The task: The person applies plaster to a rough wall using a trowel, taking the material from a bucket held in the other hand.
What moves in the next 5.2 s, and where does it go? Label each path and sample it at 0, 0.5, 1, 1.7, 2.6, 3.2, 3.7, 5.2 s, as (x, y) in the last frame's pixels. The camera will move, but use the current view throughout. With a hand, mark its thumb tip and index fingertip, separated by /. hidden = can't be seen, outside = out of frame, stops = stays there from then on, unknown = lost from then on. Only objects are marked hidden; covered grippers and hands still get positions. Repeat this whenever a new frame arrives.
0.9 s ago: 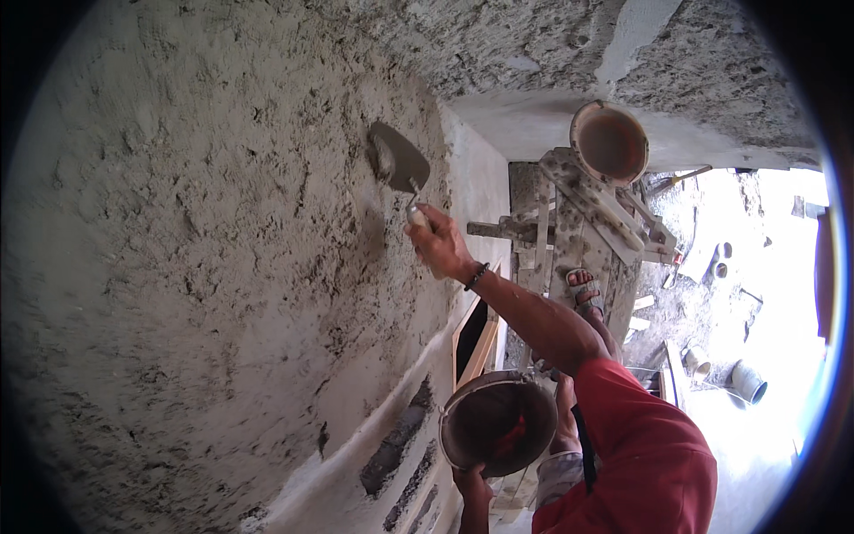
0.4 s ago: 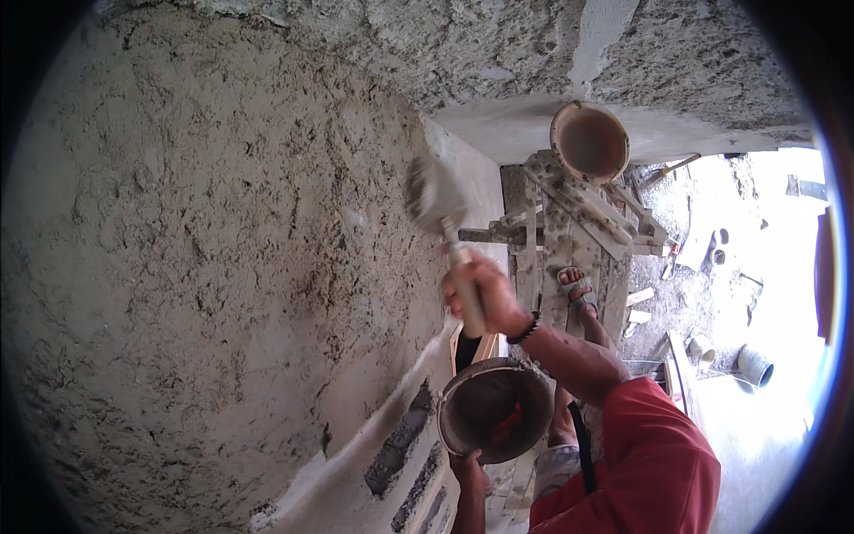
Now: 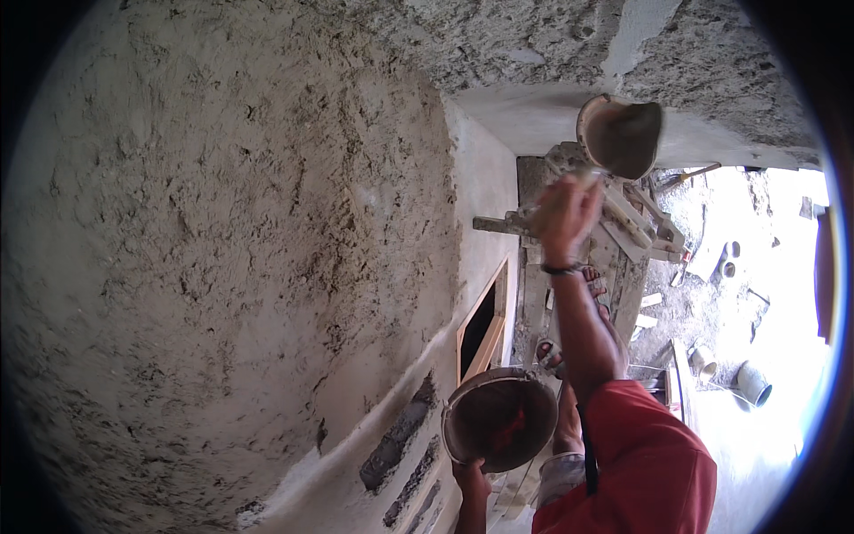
metal trowel with wooden handle: (607, 155) (500, 182) (446, 118) (398, 133) (700, 161) (531, 249) (544, 518) outside
dark plaster-coated bucket with red patch inside: (499, 421) (508, 415) (514, 413) (512, 415) (498, 414) (503, 407) (467, 425) (445, 446)
left hand: (482, 460)/(463, 443) (490, 457)/(474, 442) (496, 456)/(479, 443) (496, 458)/(474, 443) (479, 456)/(455, 437) (482, 446)/(464, 430) (459, 462)/(426, 436) (433, 455)/(392, 435)
right hand: (570, 176)/(573, 175) (491, 218)/(492, 208) (444, 148)/(442, 149) (399, 185)/(404, 164) (652, 212)/(658, 186) (531, 323)/(536, 284) outside/(538, 502) outside

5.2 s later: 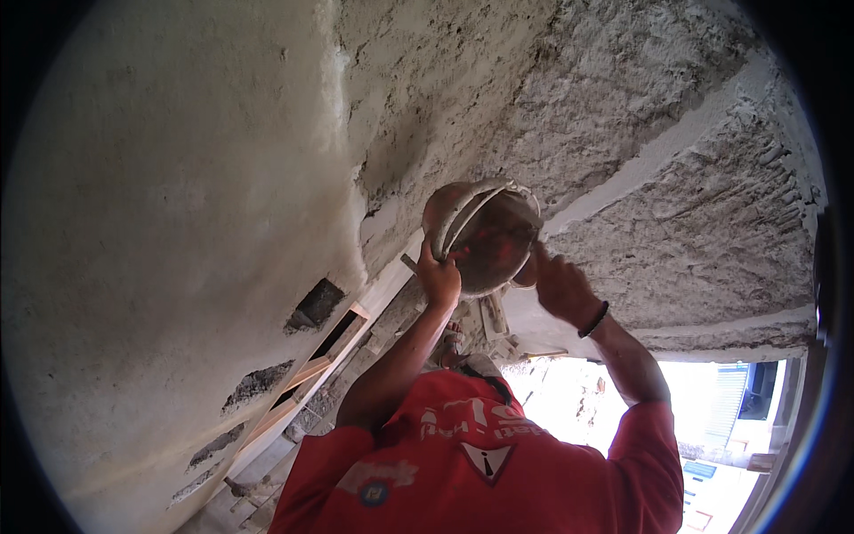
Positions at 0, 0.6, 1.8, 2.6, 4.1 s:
metal trowel with wooden handle: (534, 246) (557, 238) (537, 290) (556, 245) (527, 369)
dark plaster-coated bucket with red patch inside: (482, 238) (516, 231) (529, 234) (419, 277) (428, 339)
left hand: (449, 258)/(435, 235) (476, 252)/(468, 219) (477, 237)/(472, 202) (387, 287)/(373, 277) (404, 351)/(394, 344)
right hand: (541, 281)/(540, 244) (548, 270)/(553, 239) (550, 299)/(532, 297) (567, 267)/(551, 260) (529, 384)/(518, 393)

